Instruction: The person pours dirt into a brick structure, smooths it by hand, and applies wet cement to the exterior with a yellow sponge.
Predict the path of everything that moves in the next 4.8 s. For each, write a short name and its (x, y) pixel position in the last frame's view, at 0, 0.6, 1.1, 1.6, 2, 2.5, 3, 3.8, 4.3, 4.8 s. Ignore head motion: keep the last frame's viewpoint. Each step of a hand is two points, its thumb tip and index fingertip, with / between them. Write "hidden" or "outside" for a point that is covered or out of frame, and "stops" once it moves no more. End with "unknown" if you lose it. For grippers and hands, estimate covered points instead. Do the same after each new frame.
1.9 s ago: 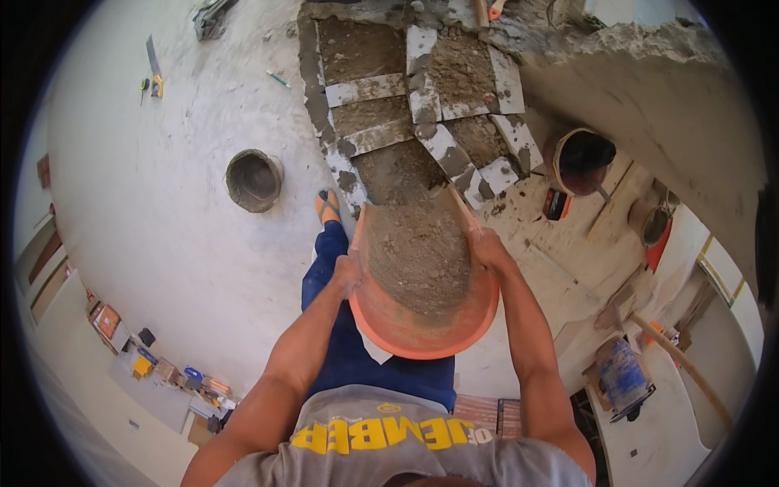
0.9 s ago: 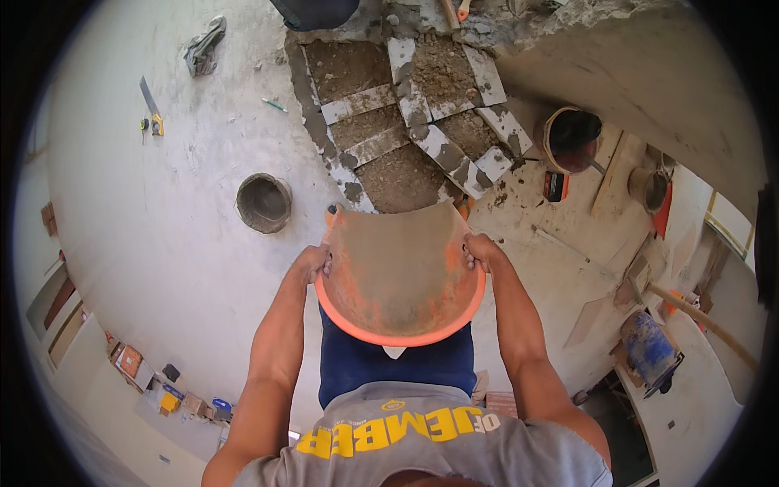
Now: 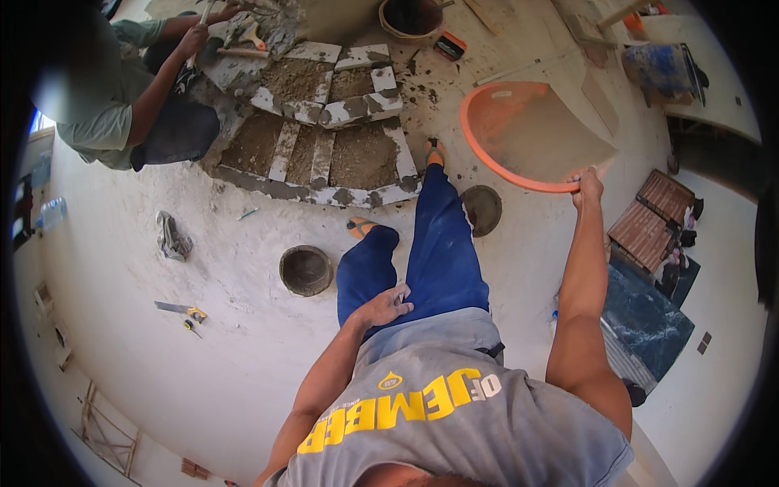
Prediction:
orange plastic scoop basin: (536, 136) (498, 153) (473, 148) (413, 156) stops
left hand: (413, 308)/(407, 301) (437, 362)/(437, 353) (386, 243)/(387, 243) (409, 214)/(412, 213) (388, 199)/(389, 197) (383, 195)/(379, 189) stops
right hand: (590, 167)/(582, 170) (530, 168)/(526, 169) (502, 178)/(507, 183) (306, 95)/(304, 76) (277, 85)/(270, 72) (346, 84)/(341, 76) (348, 84)/(343, 79) (338, 88)/(338, 84) (351, 71)/(349, 69) (297, 95)/(295, 68)

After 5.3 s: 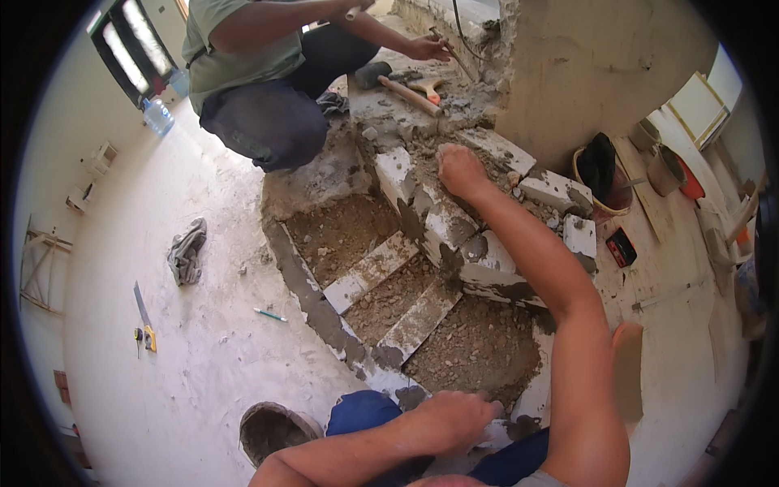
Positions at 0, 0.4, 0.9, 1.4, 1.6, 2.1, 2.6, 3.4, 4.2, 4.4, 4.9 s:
left hand: (483, 437)/(486, 415) (490, 440)/(491, 417) (491, 438)/(489, 415) (494, 462)/(491, 442) (473, 485)/(459, 472) outside outside/(487, 483) outside/(488, 485) (479, 417)/(458, 403) (475, 337)/(468, 331) (464, 326)/(480, 312)
right hand: (437, 157)/(442, 157) (432, 159)/(438, 144) (433, 164)/(432, 153) (479, 195)/(466, 172) (445, 243)/(445, 239) (480, 355)/(469, 333) (428, 372)/(424, 352) (472, 405)/(466, 394) (498, 337)/(501, 313) (507, 331)/(513, 310) (508, 333)/(496, 318)

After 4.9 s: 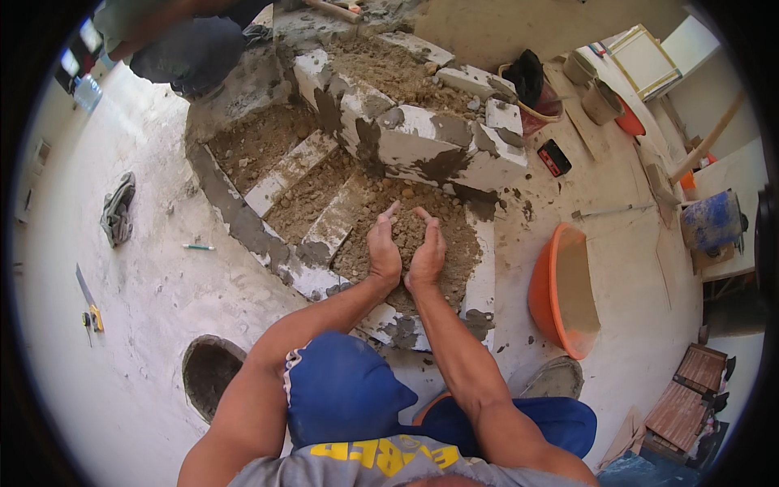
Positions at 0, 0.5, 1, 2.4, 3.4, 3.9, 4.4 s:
left hand: (381, 214)/(398, 203) (403, 79)/(430, 83) (438, 86)/(416, 93) (455, 98)/(437, 99) (458, 102)/(440, 103) (450, 86)/(418, 103) (425, 64)/(403, 70)
right hand: (430, 219)/(416, 208) (468, 93)/(445, 81) (495, 72)/(484, 76) (380, 350)/(375, 335) (373, 345)/(371, 328) (381, 344)/(381, 329) (385, 340)/(385, 323)

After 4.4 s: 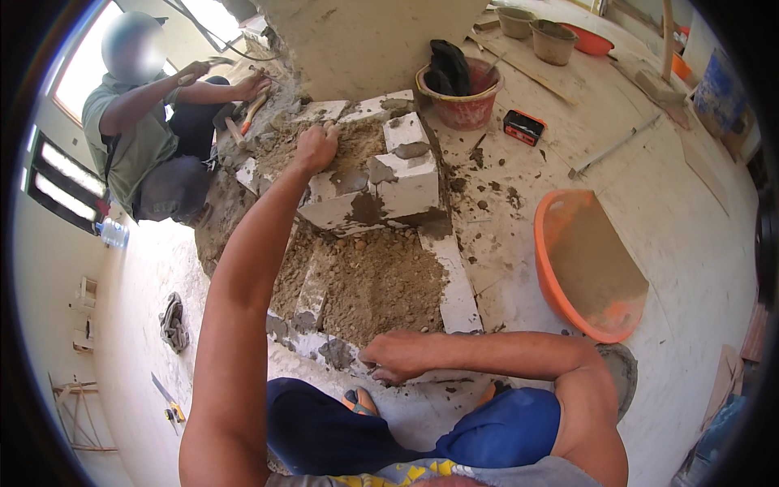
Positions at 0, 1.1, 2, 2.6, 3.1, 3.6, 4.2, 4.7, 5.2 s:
left hand: (339, 126)/(332, 139) (345, 283)/(348, 273) (389, 332)/(383, 288) (357, 266)/(351, 247) (385, 314)/(374, 279) (376, 289)/(370, 273) (352, 283)/(366, 266) (232, 250)/(244, 253) (269, 237)/(253, 232)
right hand: (382, 380)/(381, 365) (366, 293)/(374, 243) (429, 275)/(432, 244) (378, 271)/(381, 239) (388, 320)/(380, 267) (392, 294)/(385, 264) (392, 267)/(379, 262) (240, 231)/(252, 228) (404, 321)/(400, 301)

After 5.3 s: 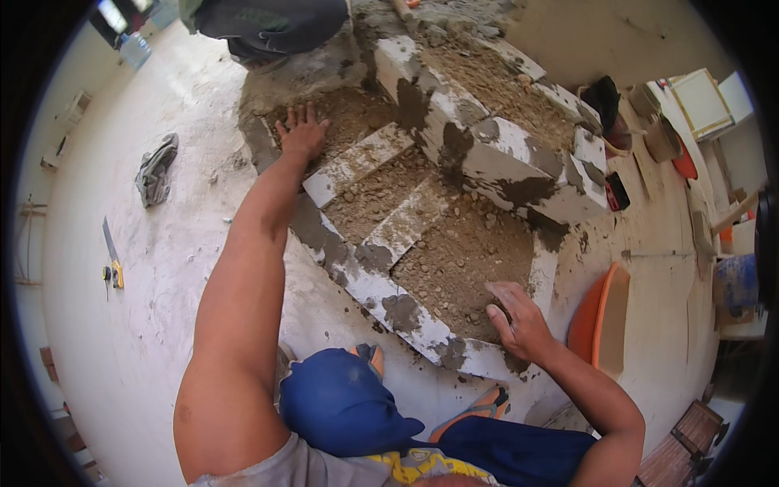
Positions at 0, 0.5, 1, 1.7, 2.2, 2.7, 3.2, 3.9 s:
left hand: (320, 120)/(299, 103) (301, 100)/(286, 95) (429, 209)/(434, 198) (416, 218)/(421, 209) (255, 157)/(259, 153) (305, 118)/(293, 114) (320, 127)/(310, 112) (400, 177)/(393, 154)
right hand: (490, 310)/(490, 285) (437, 312)/(424, 285) (442, 240)/(444, 216) (450, 248)/(456, 239) (346, 132)/(352, 139) (411, 246)/(414, 239) (427, 320)/(410, 293) (442, 273)/(432, 240)

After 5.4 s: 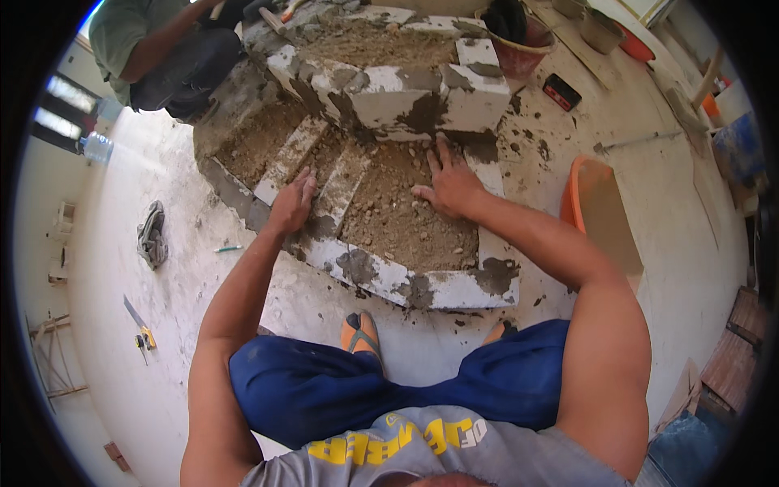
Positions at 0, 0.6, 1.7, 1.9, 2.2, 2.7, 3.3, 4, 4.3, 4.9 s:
orange plastic scoop basin: (602, 217) (602, 217) (602, 217) (602, 217) (602, 217) (602, 217) (602, 217) (602, 217) (602, 217) (634, 229)
left hand: (312, 180)/(310, 174) (337, 186)/(334, 179) (375, 212)/(385, 192) (376, 220)/(389, 192) (383, 211)/(392, 178) (349, 102)/(350, 112) (338, 56)/(333, 62) (336, 49)/(333, 56) (322, 40)/(317, 39) (310, 39)/outside
right hand: (416, 187)/(429, 151) (462, 260)/(462, 255) (419, 226)/(418, 196) (418, 224)/(417, 198) (420, 192)/(419, 171) (423, 197)/(418, 176) (411, 190)/(404, 180) (449, 222)/(443, 216) (541, 214)/(554, 181) (617, 262)/(621, 259)

